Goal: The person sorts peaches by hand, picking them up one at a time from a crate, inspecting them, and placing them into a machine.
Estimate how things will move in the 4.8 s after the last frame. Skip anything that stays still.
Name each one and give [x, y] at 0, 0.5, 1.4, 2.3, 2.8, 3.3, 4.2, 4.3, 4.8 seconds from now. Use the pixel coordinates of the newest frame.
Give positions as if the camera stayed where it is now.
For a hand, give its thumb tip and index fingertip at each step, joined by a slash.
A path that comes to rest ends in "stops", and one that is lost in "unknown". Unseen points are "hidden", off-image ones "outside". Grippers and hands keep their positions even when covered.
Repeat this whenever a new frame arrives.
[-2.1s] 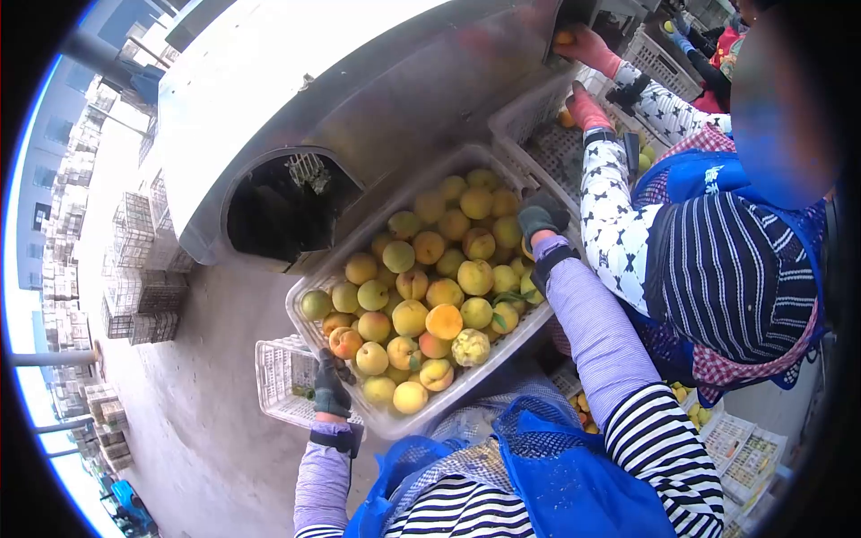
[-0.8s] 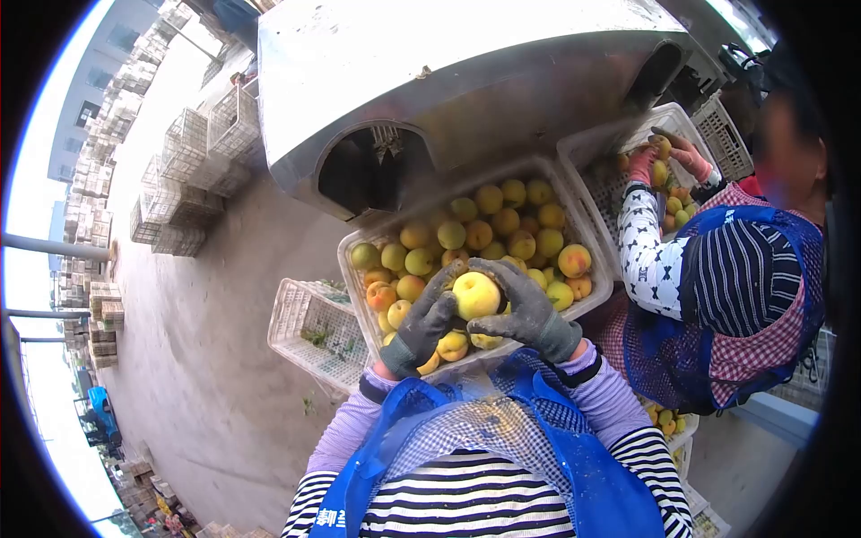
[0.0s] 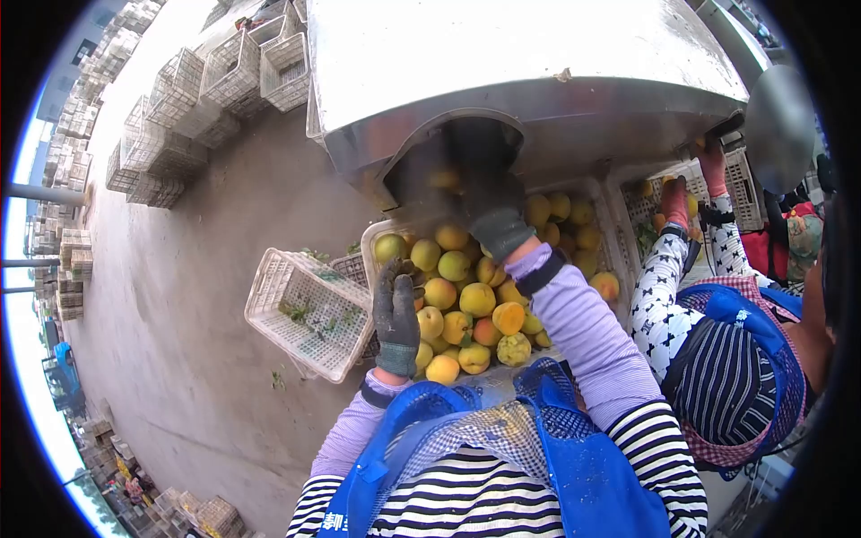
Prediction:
orange peach: [509, 317] [512, 315] [443, 201] hidden hidden hidden hidden hidden hidden
bumpy yellow peach: [514, 350] [514, 350] [514, 350] [506, 354] [498, 355] [467, 329] hidden hidden hidden
pale yellow peach: hidden hidden hidden hidden hidden [487, 281] [499, 234] [495, 235] [490, 281]
left hand: [406, 281]/[399, 260] [480, 304]/[473, 276] [403, 254]/[415, 238] [451, 319]/[453, 304] [487, 373]/[486, 323] [456, 348]/[451, 302] [474, 300]/[470, 271] [494, 303]/[496, 275] [473, 305]/[475, 289]
right hand: [434, 195]/[458, 159] [503, 338]/[516, 303] [433, 218]/[455, 193] [499, 368]/[510, 339] [492, 383]/[513, 326] [456, 354]/[494, 305] [499, 238]/[507, 209] [492, 247]/[495, 214] [484, 299]/[497, 257]

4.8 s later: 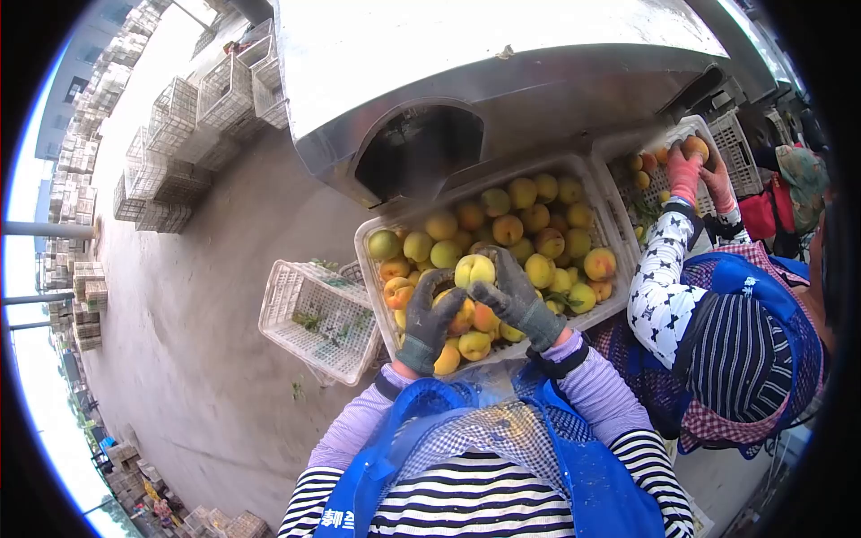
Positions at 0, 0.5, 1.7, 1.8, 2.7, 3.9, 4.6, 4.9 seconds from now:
pale yellow peach: [474, 273] [493, 299] hidden hidden hidden hidden hidden hidden
yellow-orange blushed peach: [459, 316] [446, 320] [346, 383] [375, 380] [434, 322] hidden hidden hidden
yellow-green peach: hidden hidden hidden hidden [430, 264] [456, 279] [467, 315] [445, 255]
yellow peach: hidden hidden hidden hidden hidden hidden [450, 358] [427, 309]
left hand: [458, 298]/[460, 283] [469, 320]/[468, 290] [314, 391]/[338, 368] [343, 387]/[366, 365] [432, 335]/[419, 295] [440, 340]/[435, 321] [455, 334]/[452, 291] [425, 290]/[415, 262]
right hand: [467, 291]/[481, 249] [482, 330]/[502, 272] [436, 333]/[433, 308] [431, 368]/[423, 334] [426, 346]/[447, 289] [456, 294]/[460, 245] [465, 346]/[473, 287] [441, 278]/[461, 235]

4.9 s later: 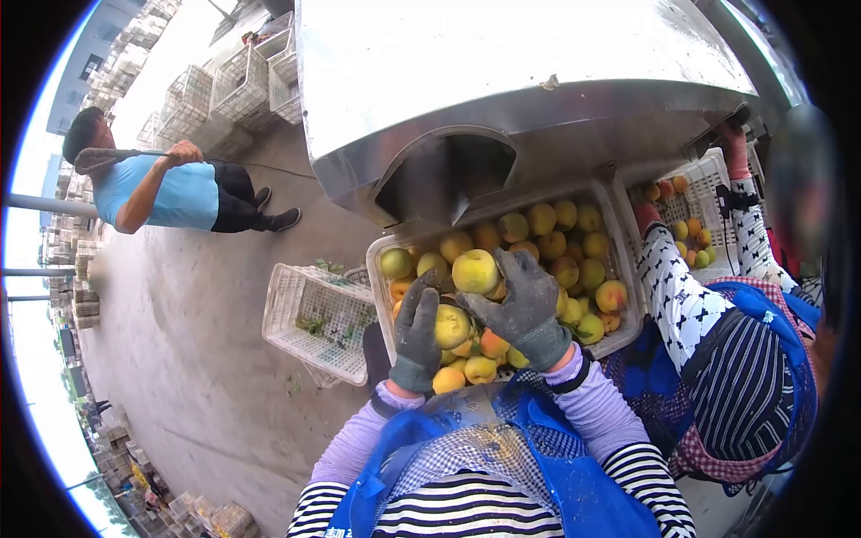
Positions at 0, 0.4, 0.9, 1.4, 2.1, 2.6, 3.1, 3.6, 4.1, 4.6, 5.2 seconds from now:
yellow-green peach: [475, 272] [429, 153] hidden hidden hidden hidden hidden hidden hidden hidden hidden
yellow peach: [449, 325] [421, 289] [454, 319] [423, 156] hidden hidden hidden hidden hidden hidden hidden
golden peach: hidden hidden hidden [450, 244] [461, 286] [465, 297] [464, 271] [436, 177] hidden hidden hidden
yellow-green peach: hidden hidden hidden [438, 304] [442, 324] [448, 347] [449, 324] [419, 290] [450, 288] [426, 173] hidden
yellow-orange peach: hidden hidden hidden hidden hidden hidden hidden hidden hidden [482, 278] [500, 296]
yellow peach with red blush: hidden hidden hidden hidden hidden hidden hidden hidden hidden [435, 302] [457, 325]
left hand: [448, 306]/[439, 276] [402, 292]/[419, 267] [443, 324]/[445, 289] [409, 291]/[391, 265] [438, 285]/[457, 264] [441, 305]/[451, 279] [443, 295]/[450, 270] [390, 282]/[411, 261] [429, 282]/[438, 257] [407, 278]/[409, 258] [459, 315]/[464, 295]
right hand: [468, 295]/[492, 252] [426, 204]/[451, 161] [449, 345]/[475, 290] [432, 182]/[453, 151] [469, 264]/[469, 268] [458, 333]/[476, 265] [446, 298]/[481, 238] [422, 196]/[447, 147] [443, 317]/[457, 257] [419, 184]/[430, 144] [485, 311]/[499, 265]

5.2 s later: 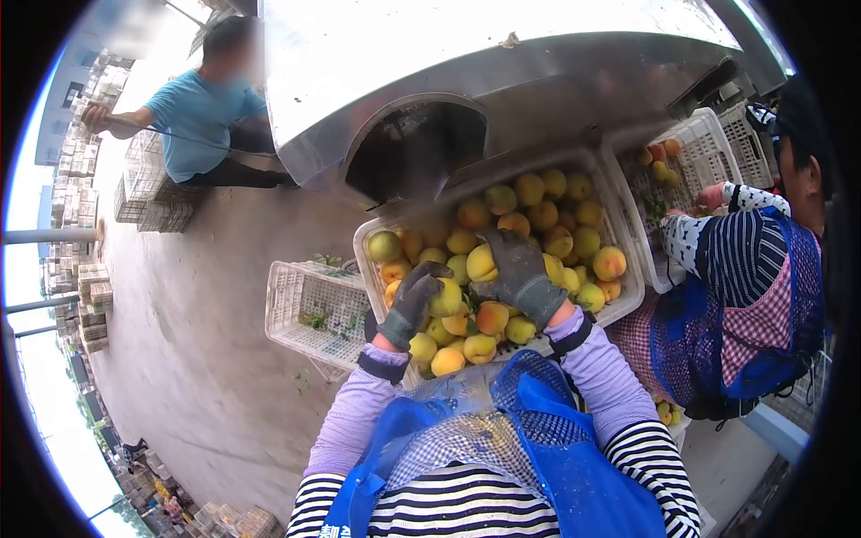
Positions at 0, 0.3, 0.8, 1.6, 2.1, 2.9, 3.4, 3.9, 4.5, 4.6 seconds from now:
yellow-orange peach: [483, 264] [446, 303] [389, 179] hidden hidden hidden hidden hidden hidden hidden
yellow peach with red blush: [444, 297] [426, 348] [398, 310] [453, 238] hidden hidden hidden hidden hidden hidden
large yellow peach with red patch: hidden hidden hidden hidden [511, 260] [461, 287] [456, 260] [427, 149] hidden hidden
yellow-green peach: hidden hidden hidden hidden hidden [445, 333] [439, 312] [431, 241] [391, 228] [392, 231]
left hand: [446, 288]/[450, 267] [429, 308]/[452, 289] [370, 274]/[399, 260] [413, 226]/[457, 216] [452, 273]/[437, 244] [442, 306]/[445, 263] [437, 270]/[442, 243] [402, 202]/[412, 184] [379, 219]/[390, 203] [381, 224]/[394, 208]
right hand: [471, 281]/[482, 235] [451, 343]/[465, 263] [382, 200]/[396, 154] [447, 272]/[468, 212] [445, 177]/[459, 147] [461, 326]/[470, 253] [458, 275]/[462, 234] [415, 174]/[443, 128] [395, 174]/[421, 121] [399, 199]/[419, 142]

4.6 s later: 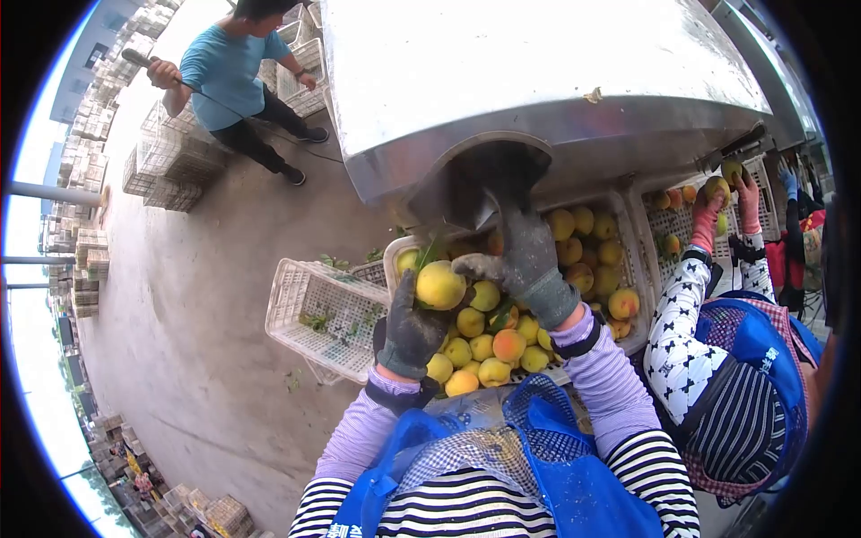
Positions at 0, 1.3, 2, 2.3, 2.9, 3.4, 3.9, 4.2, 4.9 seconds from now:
yellow-green peach: [440, 285] [462, 190] hidden hidden hidden hidden hidden hidden hidden
red and yellow peach: [509, 346] [509, 346] [506, 342] [505, 344] [468, 225] hidden hidden hidden hidden
creased yellow peach: hidden hidden hidden [490, 399] [444, 332] [455, 311] [483, 260] [456, 162] hidden
yellow-green peach: hidden hidden hidden hidden hidden hidden hidden [456, 286] [489, 312]
left hand: [431, 278]/[442, 258] [435, 295]/[431, 271] [509, 394]/[499, 369] [492, 362]/[511, 351] [425, 290]/[448, 269] [427, 300]/[454, 282] [422, 302]/[450, 290] [429, 295]/[412, 270] [459, 336]/[471, 317]
right hand: [455, 257]/[483, 196] [452, 208]/[478, 174] [511, 371]/[514, 335] [534, 390]/[526, 340] [457, 248]/[491, 207] [446, 345]/[475, 279] [470, 284]/[502, 240] [454, 177]/[470, 145] [506, 330]/[494, 288]

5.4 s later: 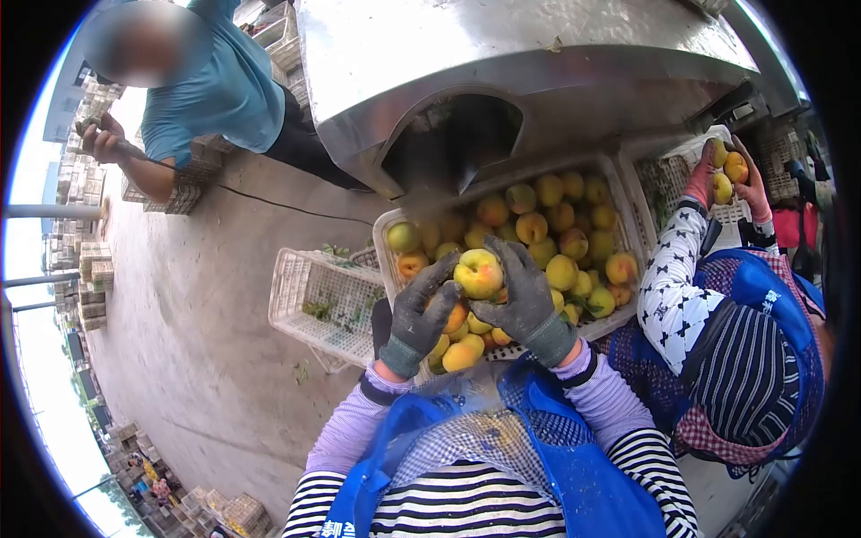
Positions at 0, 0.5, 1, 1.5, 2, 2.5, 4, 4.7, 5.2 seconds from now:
deep orange peach: [451, 316] [429, 244] [459, 268] [445, 181] hidden hidden hidden hidden hidden
yellow peach: hidden hidden hidden hidden [442, 251] [463, 255] [452, 228] [453, 195] hidden
left hand: [454, 288]/[453, 260] [410, 238]/[417, 216] [442, 266]/[455, 241] [401, 231]/[423, 218] [431, 251]/[419, 232] [456, 252]/[462, 238] [432, 240]/[440, 204] [418, 219]/[424, 201] [452, 229]/[446, 216]
right hand: [471, 304]/[490, 241] [423, 147]/[443, 104] [453, 296]/[462, 223] [435, 200]/[461, 165] [453, 165]/[455, 140] [488, 233]/[492, 204] [447, 267]/[468, 196] [448, 215]/[470, 169] [499, 174]/[504, 157]

